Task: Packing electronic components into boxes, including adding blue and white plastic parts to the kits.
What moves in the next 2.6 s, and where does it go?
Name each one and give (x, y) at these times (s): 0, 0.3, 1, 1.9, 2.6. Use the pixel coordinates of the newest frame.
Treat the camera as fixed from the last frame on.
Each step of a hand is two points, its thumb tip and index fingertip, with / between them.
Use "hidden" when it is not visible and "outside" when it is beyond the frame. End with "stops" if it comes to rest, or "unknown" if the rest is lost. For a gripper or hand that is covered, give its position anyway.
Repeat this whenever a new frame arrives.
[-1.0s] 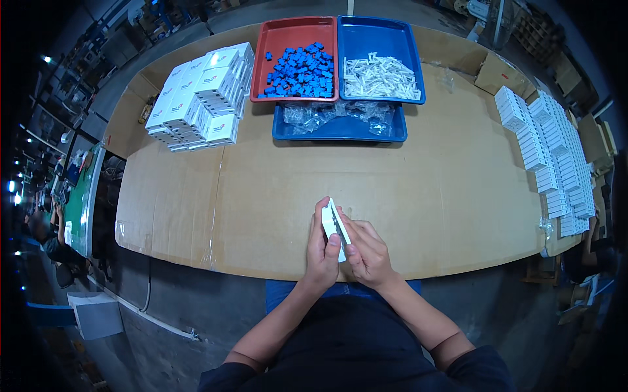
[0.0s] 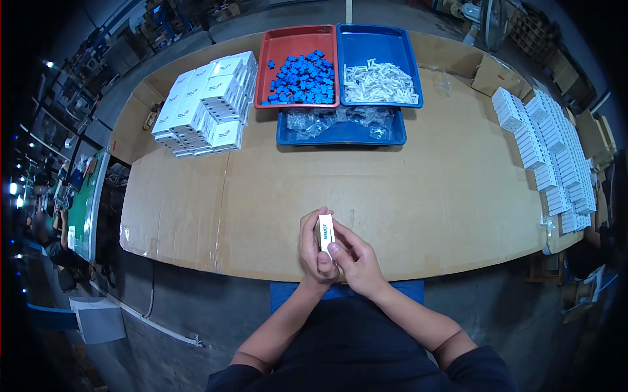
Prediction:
small white cardboard box: (327, 235) (327, 239) (329, 224) (352, 241) (329, 225)
left hand: (324, 254)/(319, 208) (316, 252)/(322, 213) (328, 245)/(314, 197) (332, 227)/(358, 225) (322, 221)/(321, 205)
right hand: (329, 247)/(332, 219) (330, 249)/(330, 222) (347, 235)/(341, 215) (345, 270)/(350, 222) (346, 250)/(338, 221)

